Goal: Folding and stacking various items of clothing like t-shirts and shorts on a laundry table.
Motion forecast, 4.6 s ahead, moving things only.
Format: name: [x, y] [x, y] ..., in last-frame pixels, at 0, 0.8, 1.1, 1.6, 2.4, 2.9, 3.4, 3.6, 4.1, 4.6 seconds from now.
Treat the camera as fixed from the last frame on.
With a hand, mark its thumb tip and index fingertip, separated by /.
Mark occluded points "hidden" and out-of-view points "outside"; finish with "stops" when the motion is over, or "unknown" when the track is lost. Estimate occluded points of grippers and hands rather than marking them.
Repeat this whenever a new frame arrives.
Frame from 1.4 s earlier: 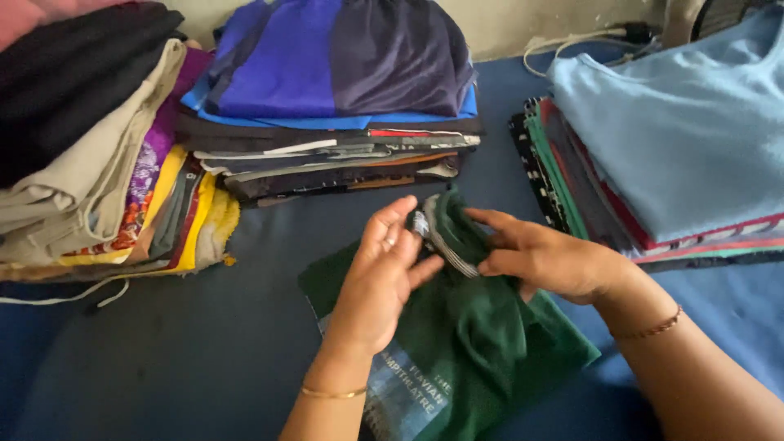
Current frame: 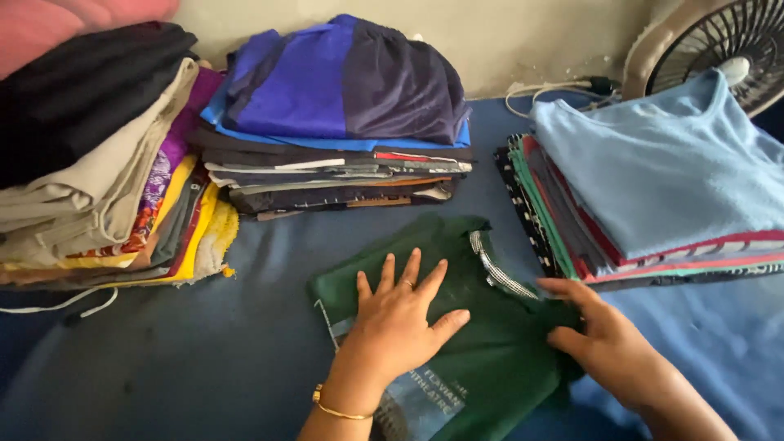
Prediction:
dark green printed t-shirt: [453, 337] [443, 304] [442, 318] [436, 305] [433, 321] [443, 325] [435, 334] [441, 331] [441, 331] [448, 337]
left hand: [466, 310]/[443, 261] [341, 260]/[344, 256] [344, 262]/[347, 243] [526, 386]/[502, 313] [434, 370]/[416, 307] outside/[436, 428] outside [416, 440]/[412, 417] [412, 403]/[389, 335] [364, 303]/[351, 316]
right hand: [553, 338]/[537, 276] [462, 227]/[446, 180] [489, 244]/[490, 198] [564, 336]/[532, 307] [482, 389]/[471, 305] [573, 332]/[576, 296] [575, 347]/[562, 320] [580, 341]/[554, 298] [472, 413]/[459, 345] [506, 411]/[468, 361]

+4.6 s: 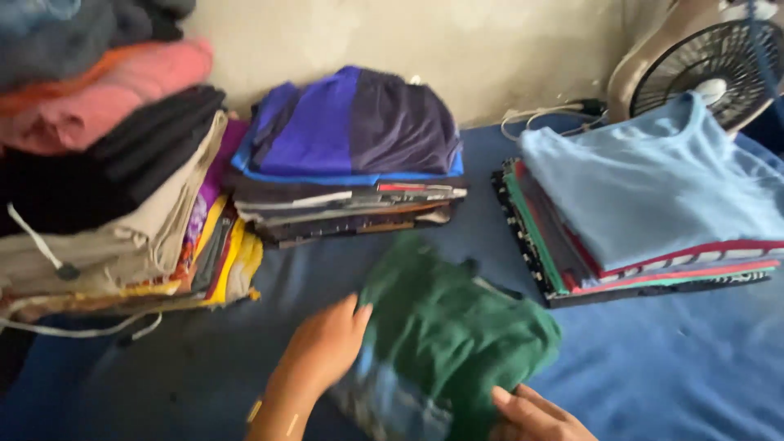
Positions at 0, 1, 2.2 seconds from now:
dark green printed t-shirt: [439, 343] [673, 143] [655, 189]
left hand: [366, 314]/[356, 327] [586, 151]/[580, 116] [541, 197]/[503, 211]
right hand: [492, 410]/[460, 365] [754, 106]/[752, 36] [783, 178]/[724, 214]

